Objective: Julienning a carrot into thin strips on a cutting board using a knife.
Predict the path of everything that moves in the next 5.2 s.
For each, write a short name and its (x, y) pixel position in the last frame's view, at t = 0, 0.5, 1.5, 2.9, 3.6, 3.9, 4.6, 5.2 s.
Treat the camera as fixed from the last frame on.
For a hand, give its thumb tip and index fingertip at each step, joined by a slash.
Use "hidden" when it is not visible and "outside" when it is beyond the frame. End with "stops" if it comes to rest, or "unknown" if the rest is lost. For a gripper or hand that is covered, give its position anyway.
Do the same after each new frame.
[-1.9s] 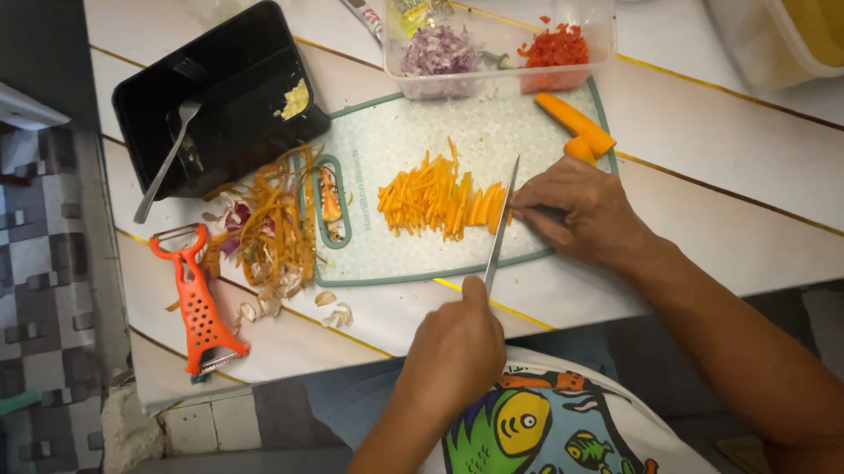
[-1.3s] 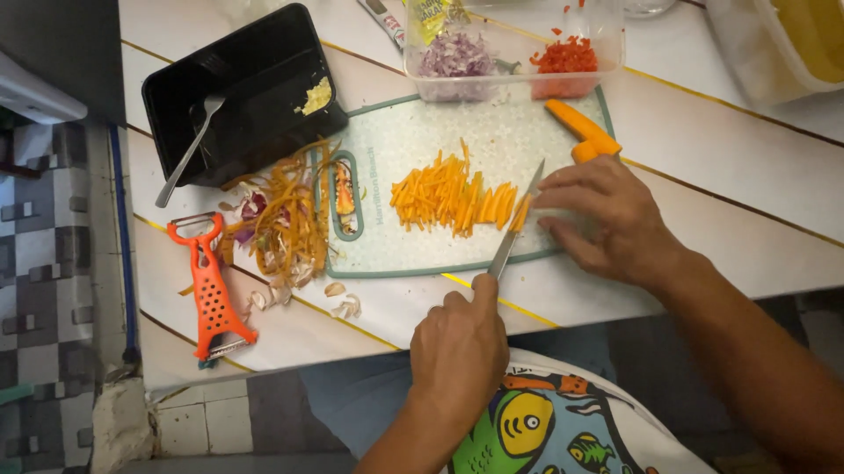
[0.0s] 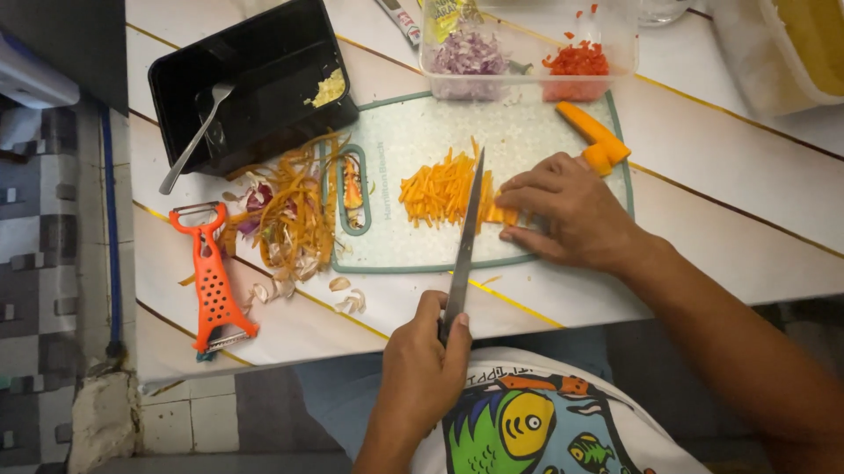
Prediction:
kitchen knife: (466, 250) (455, 251) (449, 250) (475, 262) (475, 270) (475, 271) (472, 267) (482, 238)
left hand: (463, 318)/(456, 311) (455, 315)/(451, 316) (446, 316)/(444, 319) (467, 326)/(460, 329) (468, 337)/(461, 339) (467, 338)/(458, 342) (464, 334)/(457, 340) (467, 305)/(457, 311)
right hand: (501, 233)/(497, 203) (494, 228)/(501, 214) (517, 231)/(521, 190) (494, 215)/(498, 205) (497, 214)/(503, 203) (496, 228)/(505, 203) (498, 213)/(502, 207) (500, 213)/(504, 207)

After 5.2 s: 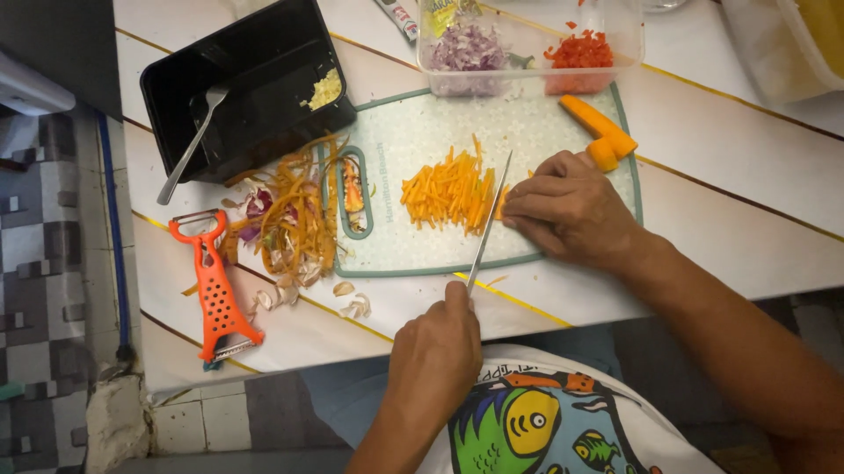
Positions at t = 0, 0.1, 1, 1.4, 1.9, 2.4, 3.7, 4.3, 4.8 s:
kitchen knife: (484, 240) (485, 237) (495, 229) (491, 226) (496, 230) (493, 226) (493, 226) (485, 228) (483, 215)
bunch of flat carrot slices: (506, 203) (506, 203) (507, 202) (506, 202) (505, 203) (505, 202) (501, 200) (531, 197) (533, 194)
left hand: (471, 308)/(461, 315) (470, 308)/(462, 317) (464, 312)/(474, 301) (469, 310)/(471, 305) (465, 322)/(472, 307) (472, 306)/(473, 304) (472, 309)/(473, 307) (474, 292)/(467, 299) (474, 285)/(468, 295)
right hand: (501, 215)/(506, 208) (502, 215)/(504, 210) (502, 216)/(502, 213) (503, 214)/(505, 209) (502, 215)/(505, 209) (501, 214)/(504, 208) (500, 211)/(503, 202) (514, 218)/(517, 186) (519, 210)/(527, 191)

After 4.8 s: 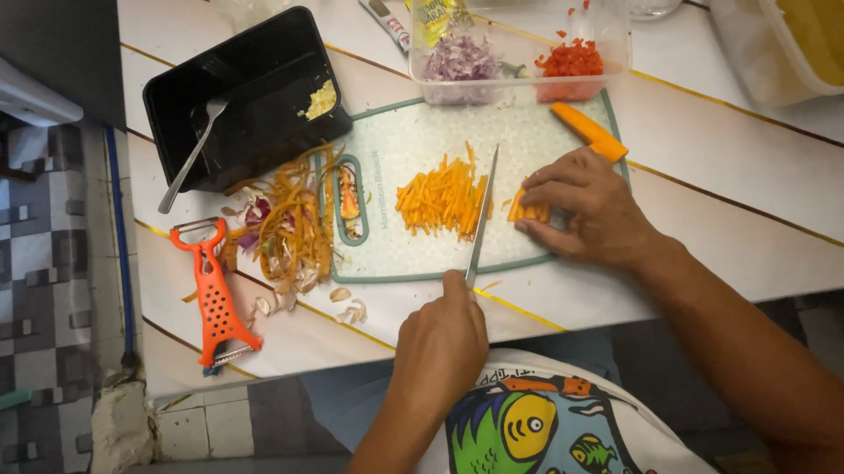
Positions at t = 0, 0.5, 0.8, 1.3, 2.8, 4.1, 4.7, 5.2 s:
kitchen knife: (480, 229) (490, 246) (493, 245) (492, 248) (484, 248) (481, 250) (484, 256) (480, 259)
left hand: (471, 298)/(466, 308) (479, 311)/(473, 314) (481, 314)/(475, 317) (483, 312)/(476, 318) (476, 312)/(468, 316) (471, 315)/(461, 321) (474, 321)/(465, 329) (469, 323)/(461, 331)
right hand: (516, 223)/(523, 205) (529, 222)/(539, 208) (517, 226)/(522, 209) (519, 224)/(524, 204) (521, 227)/(522, 210) (519, 213)/(512, 210) (531, 223)/(506, 214) (530, 225)/(500, 210)

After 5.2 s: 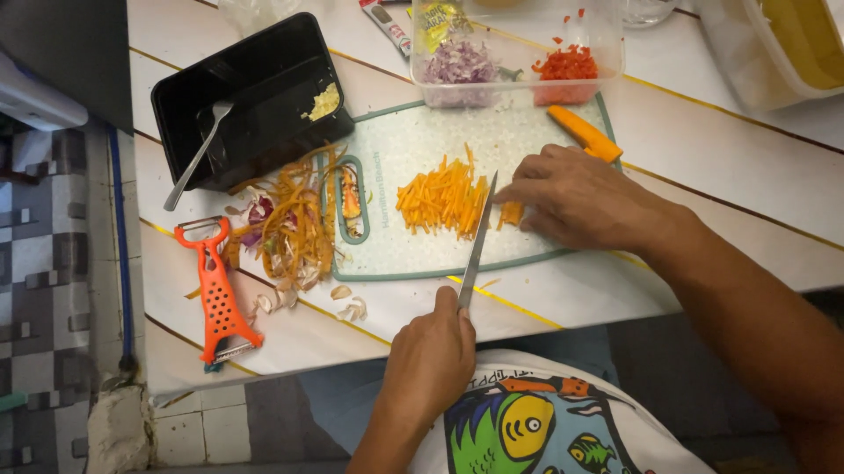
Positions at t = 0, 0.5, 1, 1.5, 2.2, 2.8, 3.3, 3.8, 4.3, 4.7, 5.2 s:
kitchen knife: (476, 253) (478, 252) (477, 255) (477, 254) (475, 253) (481, 263) (489, 269) (490, 267) (488, 263) (481, 258) (487, 255)
bunch of flat carrot slices: (512, 212) (512, 215) (515, 211) (513, 212) (510, 218) (512, 214) (532, 209) (526, 209) (522, 210) (520, 212) (514, 210)
left hand: (465, 315)/(457, 323) (465, 315)/(458, 325) (468, 316)/(457, 326) (467, 317)/(457, 326) (464, 315)/(456, 324) (469, 325)/(459, 335) (478, 330)/(467, 340) (480, 327)/(469, 337) (477, 326)/(468, 335) (473, 320)/(466, 330) (481, 319)/(473, 329)
right hand: (525, 220)/(496, 205) (519, 215)/(511, 217) (524, 210)/(524, 213) (525, 214)/(532, 215) (514, 225)/(503, 218) (520, 214)/(517, 216) (530, 237)/(524, 207) (515, 225)/(527, 210) (507, 226)/(519, 208) (513, 223)/(517, 211) (512, 219)/(515, 214)

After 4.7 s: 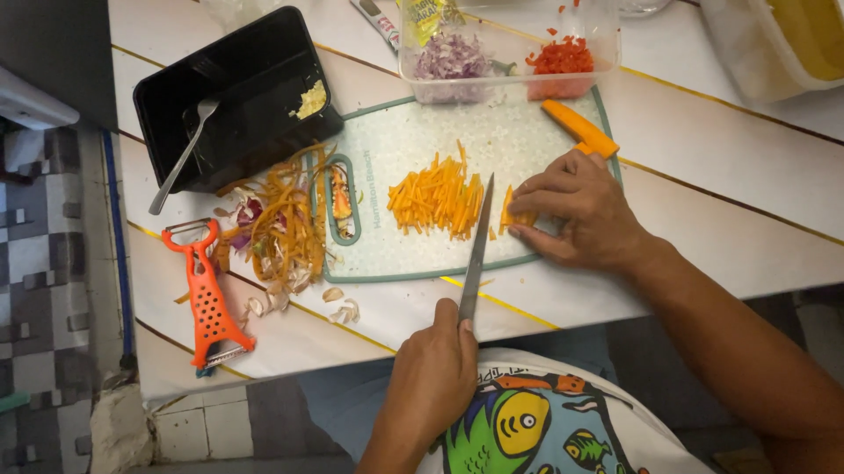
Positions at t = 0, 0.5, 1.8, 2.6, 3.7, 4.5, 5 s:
kitchen knife: (476, 261) (482, 258) (491, 237) (498, 233) (487, 231) (500, 231) (478, 234)
left hand: (469, 324)/(462, 335) (476, 324)/(469, 334) (476, 319)/(482, 310) (473, 315)/(481, 301) (483, 297)/(478, 299) (478, 320)/(484, 305) (468, 307)/(459, 295)

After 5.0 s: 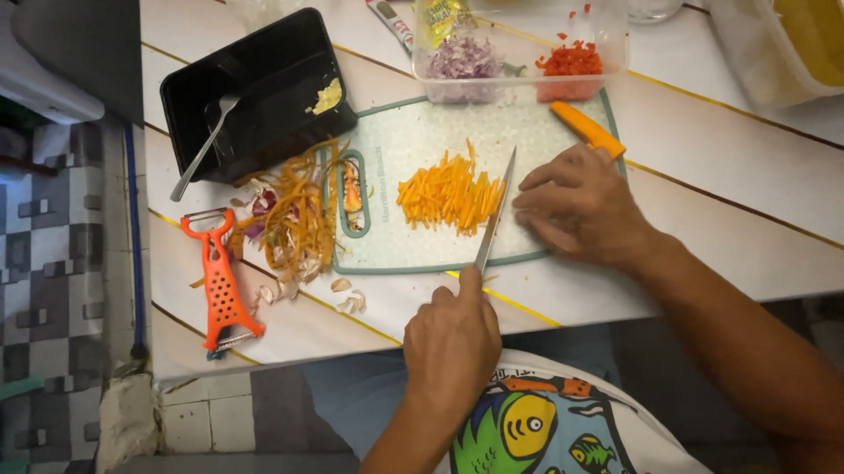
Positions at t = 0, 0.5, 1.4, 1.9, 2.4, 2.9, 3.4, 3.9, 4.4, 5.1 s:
kitchen knife: (492, 226) (488, 242) (498, 259) (483, 264) (485, 251) (482, 241) (492, 242) (485, 235) (492, 238) (476, 211)
bunch of flat carrot slices: hidden hidden (530, 195) (519, 193) (507, 213) (507, 211) (504, 216) (505, 212) (504, 219) (493, 200)
left hand: (480, 298)/(471, 285) (479, 305)/(466, 299) (492, 324)/(475, 328) (479, 327)/(463, 338) (485, 315)/(469, 322) (477, 310)/(468, 322) (481, 315)/(474, 317) (475, 305)/(467, 309) (469, 312)/(470, 314) (468, 283)/(458, 290)
right hand: (517, 213)/(522, 209) (518, 198)/(478, 197) (531, 209)/(529, 198) (531, 199)/(527, 187) (519, 213)/(518, 198) (505, 220)/(510, 219) (505, 217)/(511, 216) (505, 216)/(510, 219) (504, 217)/(508, 214) (495, 205)/(499, 203)

